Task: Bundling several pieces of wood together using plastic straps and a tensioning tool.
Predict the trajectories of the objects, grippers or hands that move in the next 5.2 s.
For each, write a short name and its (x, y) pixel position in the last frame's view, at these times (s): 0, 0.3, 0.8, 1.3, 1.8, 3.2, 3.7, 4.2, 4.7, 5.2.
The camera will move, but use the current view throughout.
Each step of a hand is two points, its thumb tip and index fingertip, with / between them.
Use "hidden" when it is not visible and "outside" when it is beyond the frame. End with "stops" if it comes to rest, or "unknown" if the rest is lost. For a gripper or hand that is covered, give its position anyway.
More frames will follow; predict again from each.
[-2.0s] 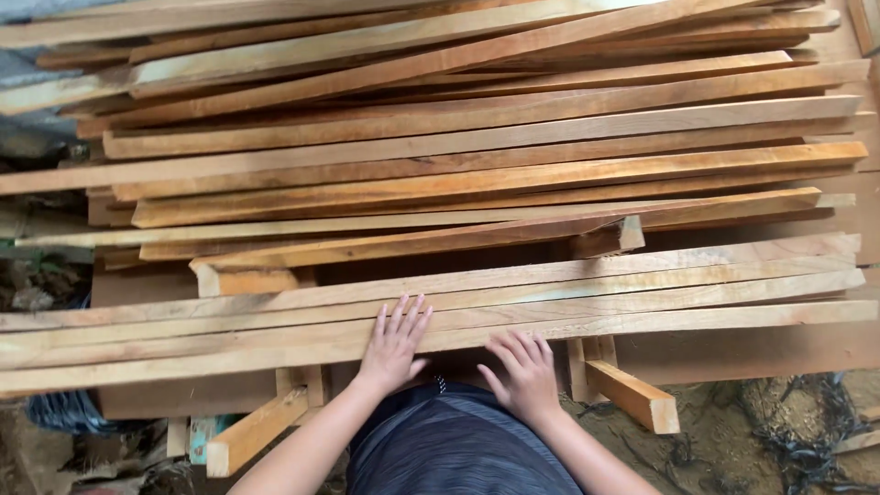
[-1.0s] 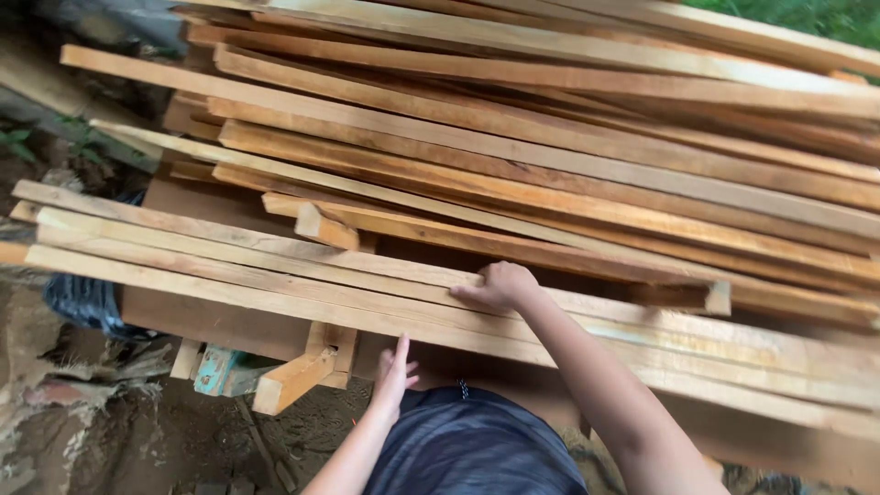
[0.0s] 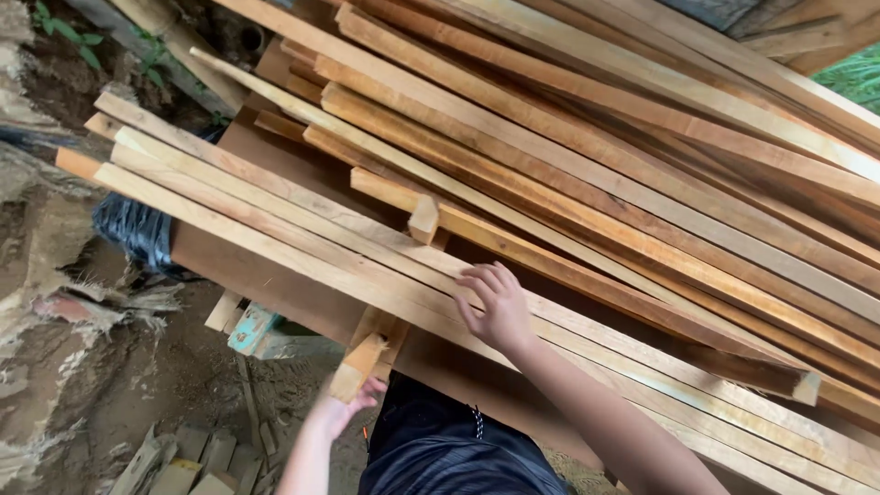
bundle of pale wooden slats: (474, 311) (439, 296) (420, 291) (428, 292) (435, 286) (436, 263) (436, 263) (436, 263) (436, 263) (444, 276)
black plastic strap: hidden hidden hidden hidden hidden hidden hidden (229, 235) (351, 208) (406, 265)
left hand: (364, 370)/(374, 366) (269, 261)/(311, 265) (289, 258)/(320, 256) (295, 259)/(321, 264) (327, 263)/(328, 274) (201, 256)/(207, 252) (184, 250)/(197, 244) (172, 264)/(184, 239) (192, 271)/(176, 246) (316, 261)/(344, 256)
right hand: (457, 292)/(460, 282) (320, 229)/(346, 203) (299, 199)/(352, 219) (307, 192)/(353, 209) (349, 295)/(373, 231) (186, 281)/(197, 259) (241, 231)/(256, 242) (225, 247)/(238, 245) (327, 187)/(337, 180) (382, 198)/(379, 203)

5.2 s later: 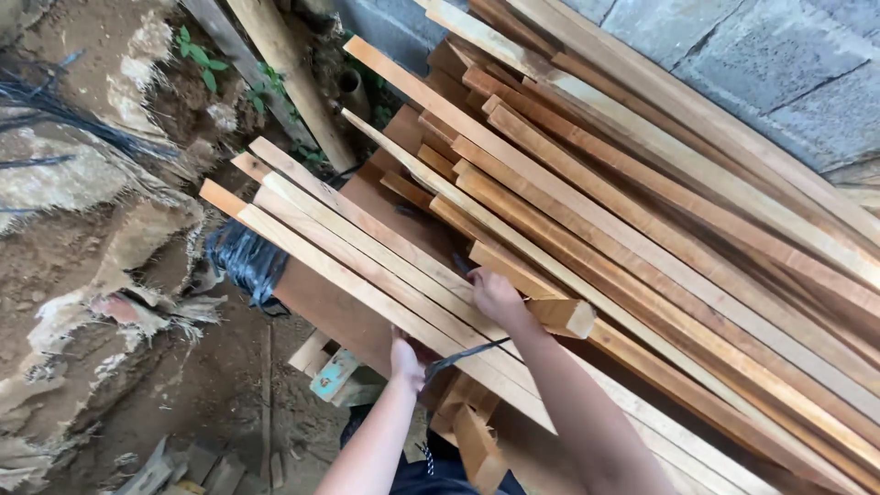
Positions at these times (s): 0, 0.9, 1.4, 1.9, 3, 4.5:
bundle of pale wooden slats: (516, 368) (513, 375) (517, 375) (515, 377) (533, 401) (533, 401)
black plastic strap: (481, 348) (483, 358) (483, 362) (463, 392) (464, 341) (461, 319)
left hand: (390, 321)/(413, 318) (386, 310)/(408, 305) (385, 316)/(403, 311) (432, 355)/(432, 366) (422, 390)/(428, 382) (480, 311)/(477, 303)
right hand: (475, 278)/(468, 280) (435, 262)/(456, 270) (457, 291)/(466, 281) (487, 341)/(477, 318) (484, 313)/(480, 306) (465, 322)/(465, 313)

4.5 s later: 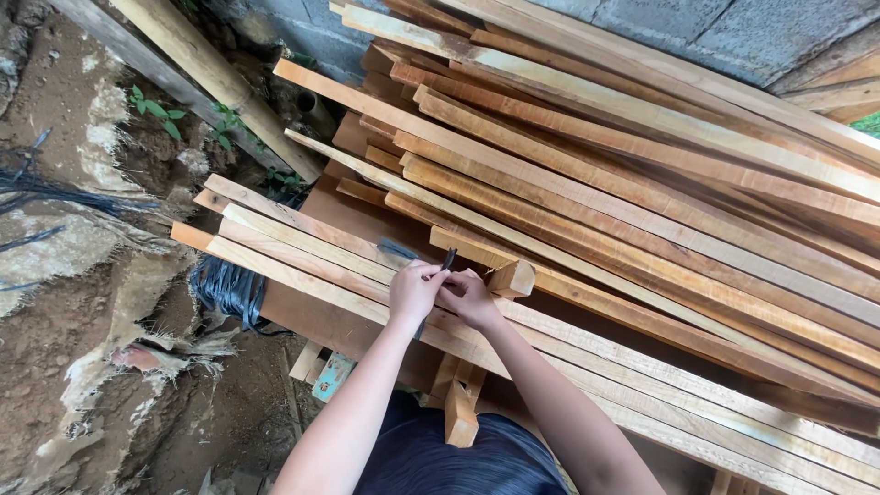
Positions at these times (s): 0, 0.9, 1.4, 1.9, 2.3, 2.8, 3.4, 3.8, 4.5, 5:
left hand: (447, 277)/(444, 271) (438, 297)/(448, 293) (443, 292)/(440, 290) (444, 297)/(443, 292) (437, 289)/(435, 293) (447, 285)/(454, 284) (430, 281)/(443, 299) (440, 285)/(443, 308) (438, 286)/(439, 311) (431, 312)/(423, 286)
right hand: (438, 291)/(438, 283) (446, 281)/(444, 298) (440, 287)/(450, 282) (451, 295)/(444, 300) (448, 291)/(443, 290) (454, 269)/(450, 276) (452, 269)/(456, 281) (453, 262)/(450, 270) (449, 278)/(445, 285) (444, 268)/(442, 280)

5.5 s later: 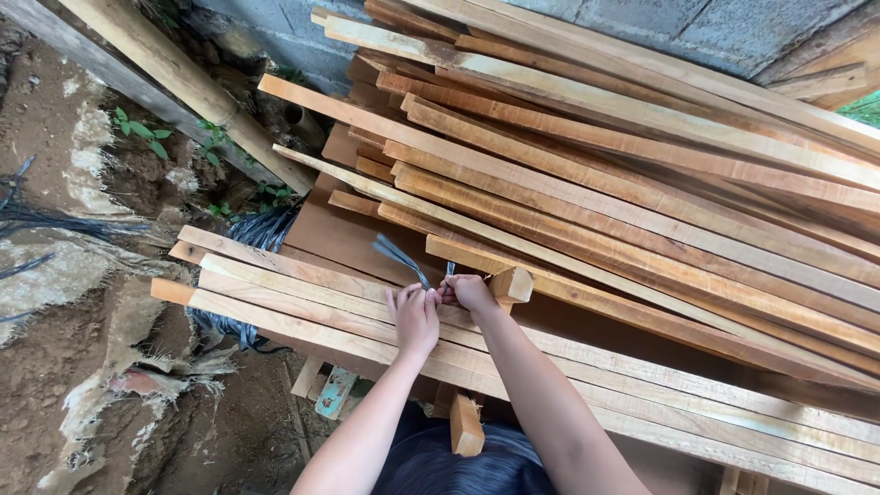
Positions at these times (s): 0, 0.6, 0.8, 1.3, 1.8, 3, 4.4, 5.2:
black plastic strap: (435, 296) (442, 306) (441, 307) (439, 308) (435, 294) (451, 306) (447, 308) (439, 300)
left hand: (434, 290)/(439, 306) (447, 312)/(445, 309) (446, 311)/(445, 310) (437, 329)/(426, 300) (438, 279)/(438, 293) (447, 310)/(449, 314) (450, 313)/(450, 328) (434, 286)/(438, 279)
right hand: (448, 276)/(441, 285) (433, 287)/(454, 298) (439, 296)/(450, 299) (442, 277)/(442, 287) (444, 285)/(440, 289) (440, 292)/(443, 304) (442, 279)/(436, 289) (438, 282)/(437, 295)

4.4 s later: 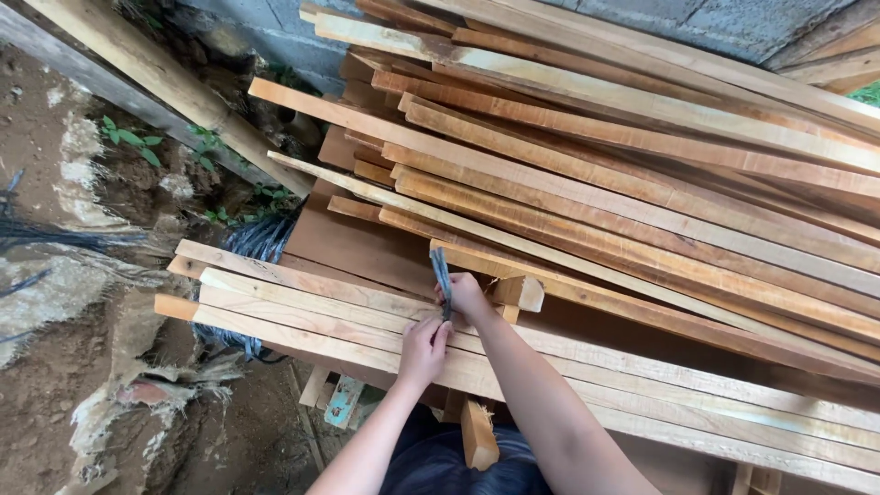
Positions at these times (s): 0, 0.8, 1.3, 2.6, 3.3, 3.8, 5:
left hand: (450, 322)/(451, 337) (433, 293)/(436, 285) (430, 304)/(427, 306) (441, 303)/(438, 301) (440, 285)/(433, 286) (435, 276)/(432, 278) (436, 262)/(429, 269)
right hand: (440, 282)/(435, 293) (436, 289)/(436, 303) (439, 285)/(437, 298) (443, 318)/(451, 312) (449, 300)/(457, 304) (447, 309)/(458, 319) (445, 330)/(457, 333)

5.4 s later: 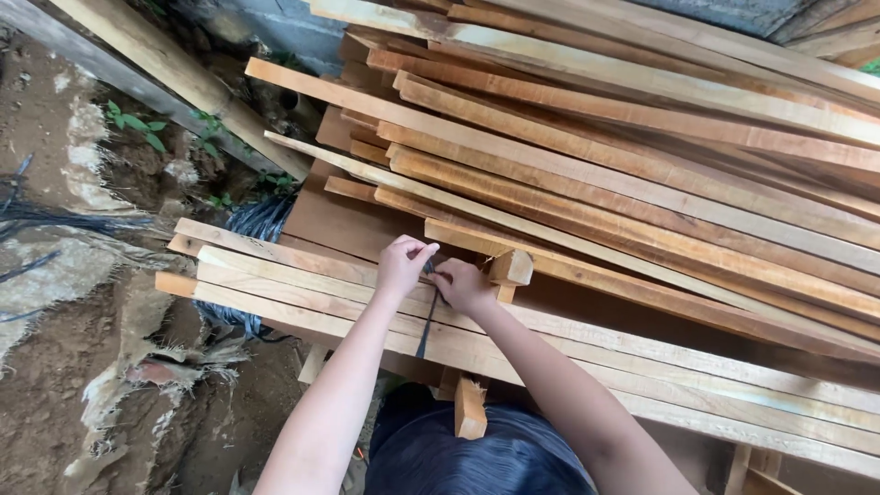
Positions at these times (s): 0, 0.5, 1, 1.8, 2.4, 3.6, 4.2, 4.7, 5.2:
bundle of pale wooden slats: (514, 345) (514, 345) (514, 345) (515, 345) (512, 347) (478, 339) stops
black plastic strap: hidden hidden hidden hidden hidden hidden (253, 324) (275, 332) (348, 357)
left hand: (437, 251)/(429, 254) (442, 284)/(439, 285) (437, 288)/(433, 283) (384, 315)/(390, 321) (385, 304)/(393, 321) (255, 348)/(258, 345) (258, 325)/(255, 322) (265, 337)/(255, 319) (245, 355)/(237, 322)
right hand: (432, 277)/(435, 273) (440, 255)/(435, 261) (435, 251)/(431, 260) (407, 303)/(431, 296) (411, 294)/(428, 265) (242, 376)/(245, 367) (242, 315)/(263, 314) (283, 313)/(290, 310) (332, 350)/(344, 351)

